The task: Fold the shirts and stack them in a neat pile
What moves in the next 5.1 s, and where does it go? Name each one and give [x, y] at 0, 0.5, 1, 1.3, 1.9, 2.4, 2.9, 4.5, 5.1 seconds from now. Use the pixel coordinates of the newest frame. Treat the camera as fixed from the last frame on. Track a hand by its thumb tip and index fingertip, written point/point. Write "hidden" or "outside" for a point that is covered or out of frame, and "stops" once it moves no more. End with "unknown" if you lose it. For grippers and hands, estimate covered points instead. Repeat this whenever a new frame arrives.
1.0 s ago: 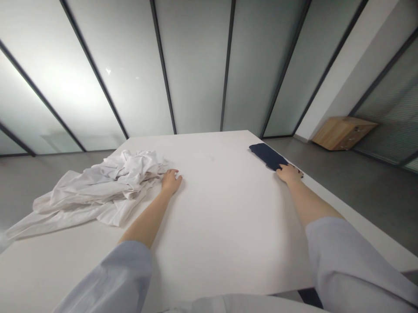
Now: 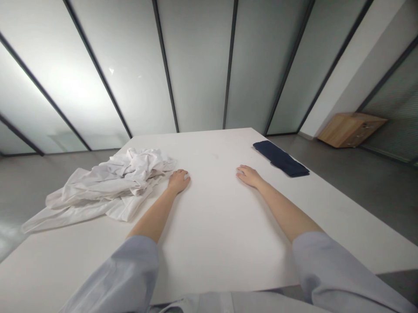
white button-up shirt: [128, 169] [128, 169] [128, 169] [128, 169] [135, 159] [221, 165] [221, 172] [215, 171] [218, 169]
left hand: [188, 178]/[188, 174] [188, 178]/[188, 174] [188, 178]/[187, 175] [183, 173]/[180, 166] [121, 148]/[122, 147] [210, 172]/[214, 163] [204, 180]/[210, 179] [204, 175]/[199, 170] [215, 183]/[214, 178]
right hand: [237, 175]/[236, 169] [237, 175]/[236, 170] [237, 175]/[236, 170] [237, 174]/[236, 170] [237, 174]/[236, 170] [244, 168]/[242, 165] [241, 166]/[238, 171] [224, 177]/[225, 184] [232, 175]/[236, 167]

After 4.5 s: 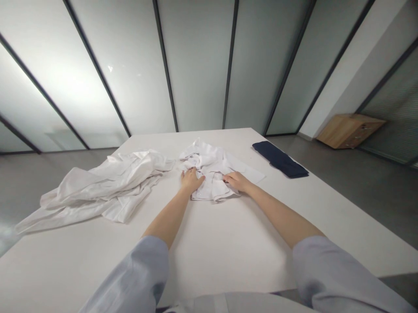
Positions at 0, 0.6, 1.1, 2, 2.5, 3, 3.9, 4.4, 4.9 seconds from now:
white button-up shirt: [214, 171] [217, 170] [210, 170] [210, 169] [215, 167] [218, 165] stops
left hand: [203, 175]/[197, 169] [214, 183]/[213, 178] [197, 173]/[192, 172] [195, 169]/[195, 163] [194, 173]/[198, 169] [201, 181]/[205, 172] [209, 183]/[204, 162] [198, 165]/[200, 171] unknown
right hand: [223, 177]/[224, 184] [231, 175]/[235, 167] [229, 174]/[228, 174] [225, 179]/[223, 174] [234, 174]/[232, 170] stops

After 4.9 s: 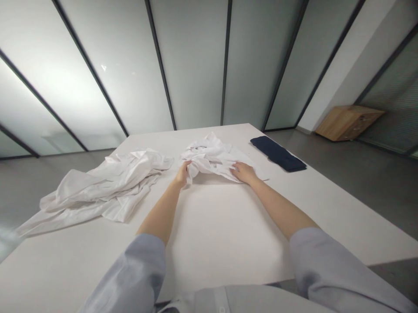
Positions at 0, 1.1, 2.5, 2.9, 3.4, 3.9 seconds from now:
white button-up shirt: [214, 160] [212, 167] [213, 167] [213, 171] [212, 171] [206, 173]
right hand: [231, 170]/[231, 167] [223, 176]/[222, 172] [220, 176]/[218, 175] [223, 173]/[226, 177] [214, 180]/[213, 185] [227, 167]/[223, 167]

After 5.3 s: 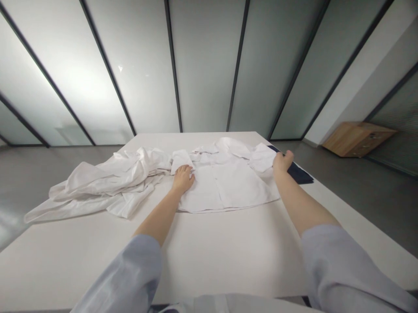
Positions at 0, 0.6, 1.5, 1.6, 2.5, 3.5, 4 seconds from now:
white button-up shirt: [222, 177] [217, 185] [217, 206] [218, 211] [218, 212] [218, 210] [217, 208]
left hand: [193, 176]/[193, 169] [205, 188]/[208, 182] [193, 168]/[185, 166] [195, 172]/[190, 163] [206, 181]/[206, 173] [174, 158]/[172, 155] [204, 176]/[198, 169]
right hand: [275, 153]/[275, 149] [226, 175]/[227, 173] [224, 177]/[228, 178] [224, 176]/[229, 179] [224, 178]/[225, 171] stops

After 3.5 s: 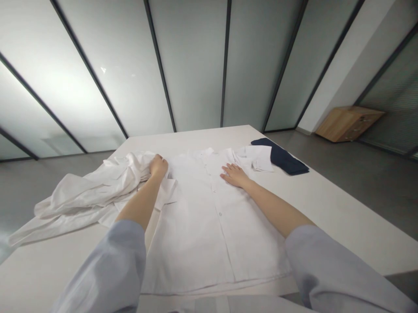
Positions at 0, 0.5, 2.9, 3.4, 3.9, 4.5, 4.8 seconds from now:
left hand: [167, 160]/[165, 157] [200, 176]/[193, 169] [187, 163]/[195, 171] [185, 177]/[187, 175] [178, 192]/[185, 177] [188, 197]/[195, 191] [183, 193]/[186, 193]
right hand: [221, 175]/[222, 168] [218, 173]/[221, 165] [230, 168]/[226, 165] [235, 165]/[238, 160] [238, 160]/[240, 158] [236, 162]/[234, 160] [237, 165]/[234, 162]

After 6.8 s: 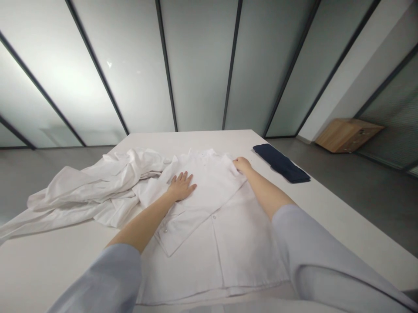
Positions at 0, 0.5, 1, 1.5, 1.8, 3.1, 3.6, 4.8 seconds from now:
white button-up shirt: [214, 217] [213, 218] [213, 204] [212, 198] stops
left hand: [195, 185]/[192, 176] [194, 185]/[191, 176] [195, 177]/[192, 170] [193, 173]/[191, 170] [185, 177]/[186, 175] [188, 157]/[191, 159] [188, 182]/[186, 170] [165, 173]/[169, 167]
right hand: [234, 162]/[234, 163] [234, 157]/[234, 156] [221, 179]/[224, 171] [223, 175]/[225, 168] [225, 175]/[225, 170] [205, 165]/[206, 170] [237, 170]/[236, 174] [234, 175]/[233, 177]

